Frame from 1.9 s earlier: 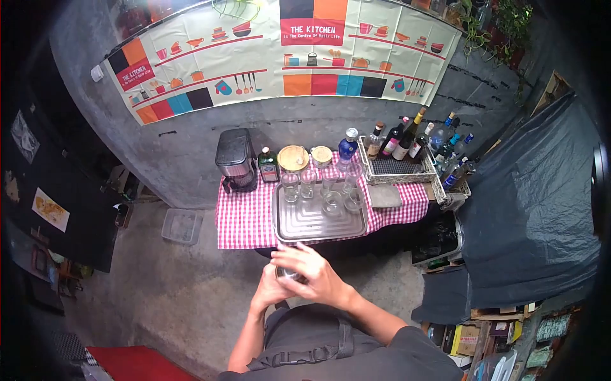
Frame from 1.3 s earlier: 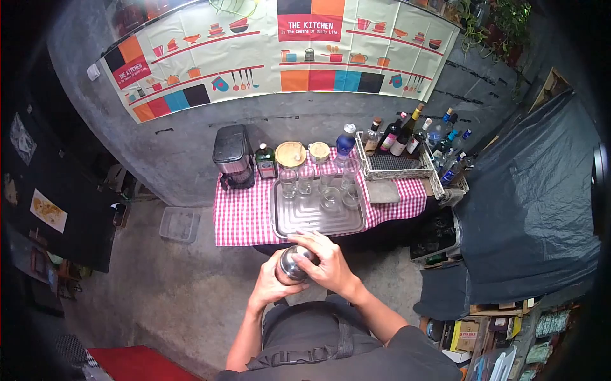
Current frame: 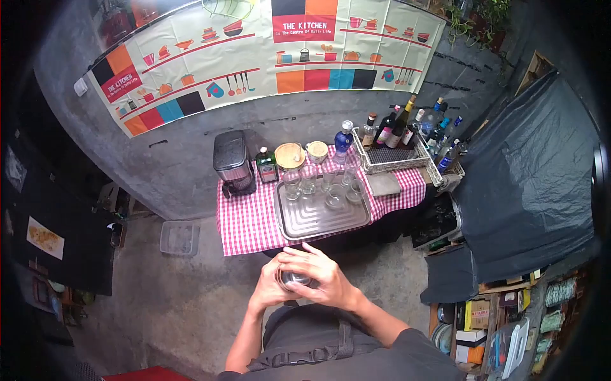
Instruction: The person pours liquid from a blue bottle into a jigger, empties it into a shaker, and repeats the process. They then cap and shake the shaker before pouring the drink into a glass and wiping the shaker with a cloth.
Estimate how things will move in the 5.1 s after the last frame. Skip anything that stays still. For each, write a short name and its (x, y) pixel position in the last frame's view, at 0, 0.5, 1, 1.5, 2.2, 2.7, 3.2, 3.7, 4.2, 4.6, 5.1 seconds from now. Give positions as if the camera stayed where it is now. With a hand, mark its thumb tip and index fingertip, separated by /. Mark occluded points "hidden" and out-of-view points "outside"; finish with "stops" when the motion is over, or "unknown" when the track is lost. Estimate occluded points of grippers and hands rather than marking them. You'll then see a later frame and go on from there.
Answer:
steel cocktail shaker cup: (285, 281) (278, 280) (291, 281) (339, 262) (401, 204) (414, 188) (418, 186) (414, 182) (398, 191) (388, 204) (374, 213)
steel cocktail shaker lid: (295, 279) (287, 275) (301, 273) (358, 252) (419, 188) (428, 176) (433, 174) (435, 163) (420, 180) (401, 179) (398, 174)
left hand: (305, 291)/(299, 262) (296, 295)/(290, 262) (309, 299)/(308, 267) (351, 276)/(349, 247) (409, 221)/(402, 202) (421, 202)/(412, 181) (427, 198)/(421, 180) (428, 191)/(419, 173) (409, 203)/(397, 180) (399, 215)/(388, 189) (388, 220)/(371, 200)
right hand: (291, 286)/(284, 264) (292, 277)/(290, 256) (292, 271)/(292, 251) (338, 253)/(357, 233) (407, 193)/(408, 191) (412, 191)/(419, 171) (421, 190)/(421, 170) (421, 183)/(430, 159) (424, 174)/(414, 178) (404, 171)/(400, 181) (404, 179)/(408, 184)

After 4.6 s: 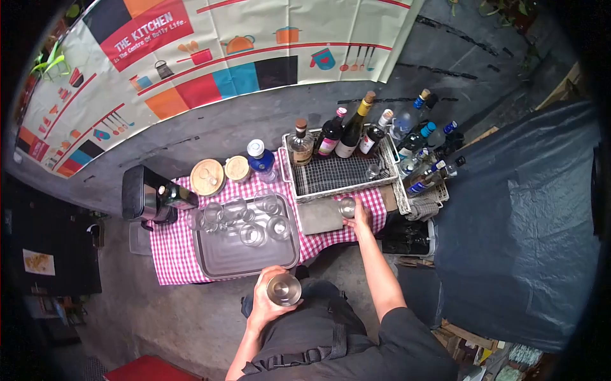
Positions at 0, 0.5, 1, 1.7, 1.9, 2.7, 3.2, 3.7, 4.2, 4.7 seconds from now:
steel cocktail shaker cup: (284, 291) (266, 296) (265, 293) (217, 266) (209, 245) (203, 229) (202, 227) (206, 225) (219, 221) (219, 222)
left hand: (302, 301)/(285, 272) (286, 304)/(264, 279) (282, 303)/(260, 273) (190, 274)/(190, 276) (194, 269)/(183, 250) unknown
right hand: (356, 195)/(353, 203) (355, 205)/(364, 206) (274, 308)/(260, 266) (207, 279)/(221, 251) (200, 256)/(216, 231) (204, 242)/(207, 216) (204, 242)/(205, 214) (197, 237)/(213, 214) (214, 233)/(227, 209) (217, 235)/(227, 210)

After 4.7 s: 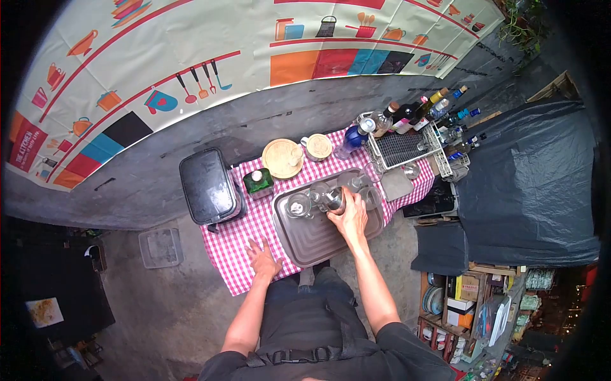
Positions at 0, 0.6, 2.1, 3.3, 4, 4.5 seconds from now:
steel cocktail shaker cup: (334, 200) (338, 198) (321, 207) (319, 208) (333, 200) (336, 192)
right hand: (331, 215)/(345, 186) (332, 213)/(349, 184) (314, 224)/(327, 192) (318, 225)/(323, 192) (328, 217)/(342, 185) (336, 210)/(340, 178)

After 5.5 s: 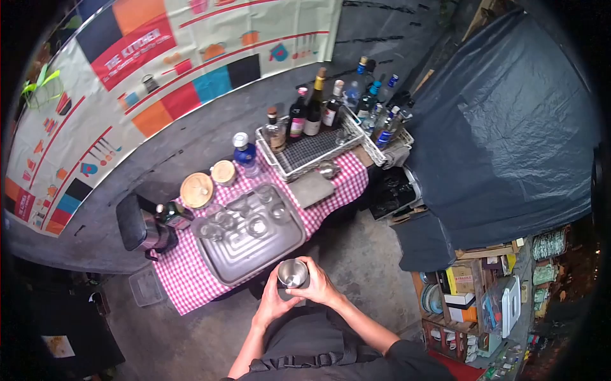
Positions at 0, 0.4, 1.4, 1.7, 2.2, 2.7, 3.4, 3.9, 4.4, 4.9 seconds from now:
steel cocktail shaker cup: (293, 274) (338, 255) (324, 182) (327, 172) (336, 162) stops
steel cocktail shaker lid: (327, 170) (327, 170) (329, 168) (335, 168) (351, 154) stops
left hand: (302, 297)/(283, 264) (339, 272)/(327, 246) (330, 198)/(310, 184) (335, 189)/(315, 176) (341, 179)/(323, 163) (341, 181)/(319, 168) (326, 190)/(321, 188) (314, 186)/(320, 201) (313, 184)/(320, 203) (314, 170)/(317, 186)
right hand: (289, 291)/(297, 260) (342, 269)/(341, 238) (328, 177)/(329, 163) (337, 173)/(334, 169) (350, 166)/(349, 154) (345, 169)/(348, 152) (346, 176)/(351, 155) (350, 174)/(357, 155) (365, 147)/(371, 164) (359, 136)/(360, 150)

